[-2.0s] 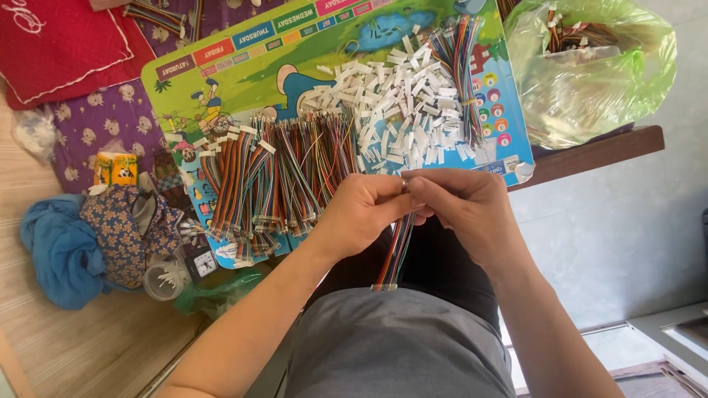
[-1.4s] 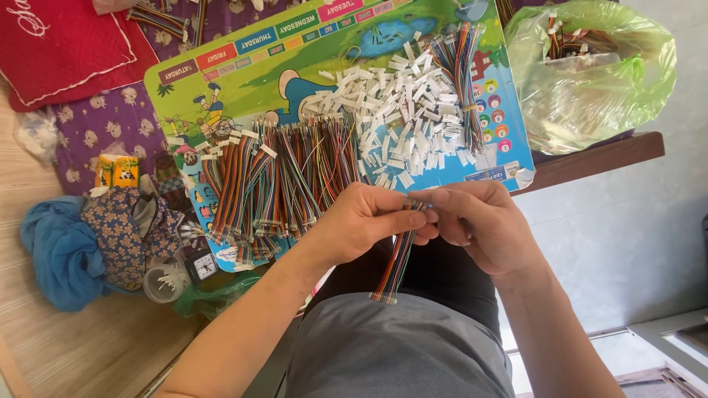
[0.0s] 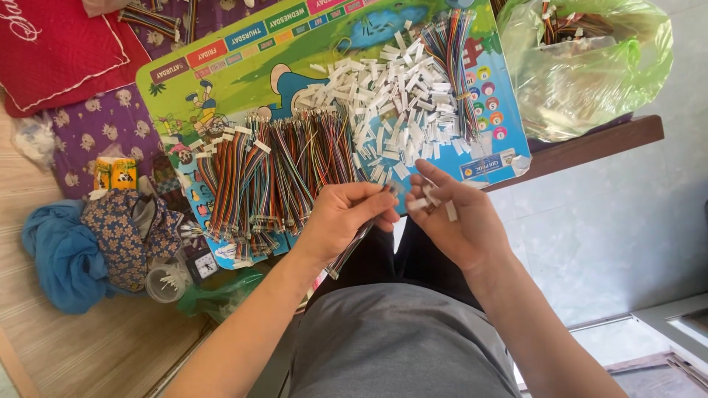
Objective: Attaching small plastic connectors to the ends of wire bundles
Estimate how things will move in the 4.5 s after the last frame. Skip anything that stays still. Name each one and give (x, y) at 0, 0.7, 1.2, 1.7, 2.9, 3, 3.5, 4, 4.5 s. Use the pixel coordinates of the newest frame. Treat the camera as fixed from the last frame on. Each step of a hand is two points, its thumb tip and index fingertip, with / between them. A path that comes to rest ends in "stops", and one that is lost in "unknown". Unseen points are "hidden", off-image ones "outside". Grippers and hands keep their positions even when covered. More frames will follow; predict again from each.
multicolored wire bundle: (360, 234) (362, 233) (358, 235) (347, 243) (341, 243) (341, 243) (344, 238) stops
small white plastic connector: (418, 203) (411, 209) (404, 210) (414, 216) (411, 228) (412, 227) (410, 230) stops
left hand: (393, 197)/(397, 202) (399, 211)/(400, 215) (410, 234)/(410, 237) (401, 235)/(399, 240) (398, 242)/(396, 244) stops
right hand: (430, 196)/(415, 164) (401, 217)/(396, 197) (413, 219)/(405, 210) (421, 225)/(412, 211) (417, 233)/(409, 218) (416, 234)/(410, 218) (412, 238)/(404, 227) (409, 239)/(404, 229) (404, 235)/(402, 224)

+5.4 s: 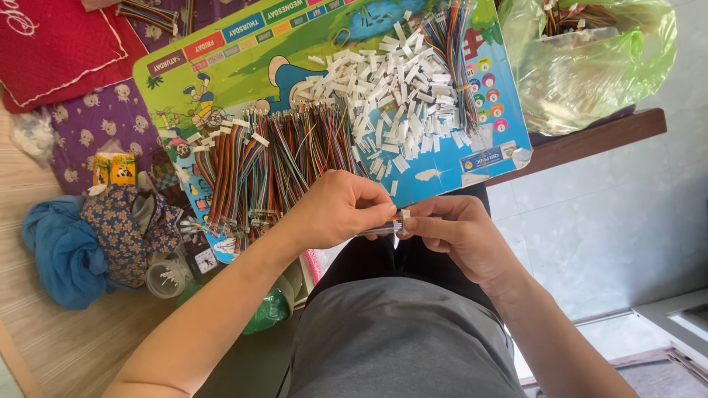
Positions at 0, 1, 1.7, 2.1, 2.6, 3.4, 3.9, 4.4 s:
multicolored wire bundle: (332, 227) (326, 221) (325, 221) (328, 221) (306, 219) (229, 175) stops
small white plastic connector: (405, 222) (395, 220) (395, 215) (398, 215) (364, 201) (243, 123) stops
left hand: (391, 210)/(394, 220) (387, 221)/(384, 239) (382, 216)/(377, 230) (383, 222)/(380, 232) (357, 212)/(358, 223) (313, 206)/(304, 188) (352, 215)/(349, 189) (348, 198)/(361, 184)
right hand: (406, 229)/(400, 221) (396, 225)/(391, 223) (395, 222)/(394, 215) (399, 220)/(394, 212) (387, 218)/(380, 209) (375, 206)/(364, 206) (345, 188)/(341, 224) (372, 223)/(369, 234)

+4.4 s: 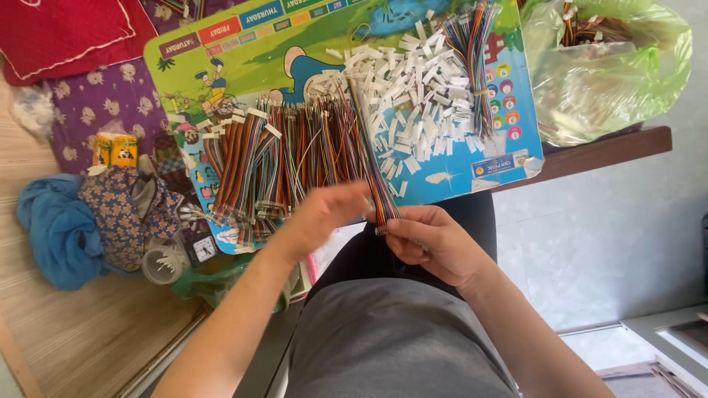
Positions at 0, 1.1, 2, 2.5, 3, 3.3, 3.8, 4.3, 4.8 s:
multicolored wire bundle: (370, 166) (382, 195) (407, 244) (394, 231) (384, 237) (377, 244) (375, 243) (377, 245) (370, 242)
left hand: (363, 198)/(376, 185) (365, 140)/(377, 144) (439, 216)/(441, 215) (439, 202)/(440, 207) (426, 219)/(429, 224) (421, 226)/(425, 229) (431, 242)/(432, 246) (433, 241)/(434, 246) (430, 239)/(429, 243)
right hand: (387, 225)/(384, 236) (407, 254)/(410, 271) (454, 179)/(441, 216) (438, 171)/(434, 184) (444, 206)/(430, 182) (433, 220)/(424, 202) (430, 220)/(420, 211) (447, 225)/(433, 213) (448, 228)/(436, 212)

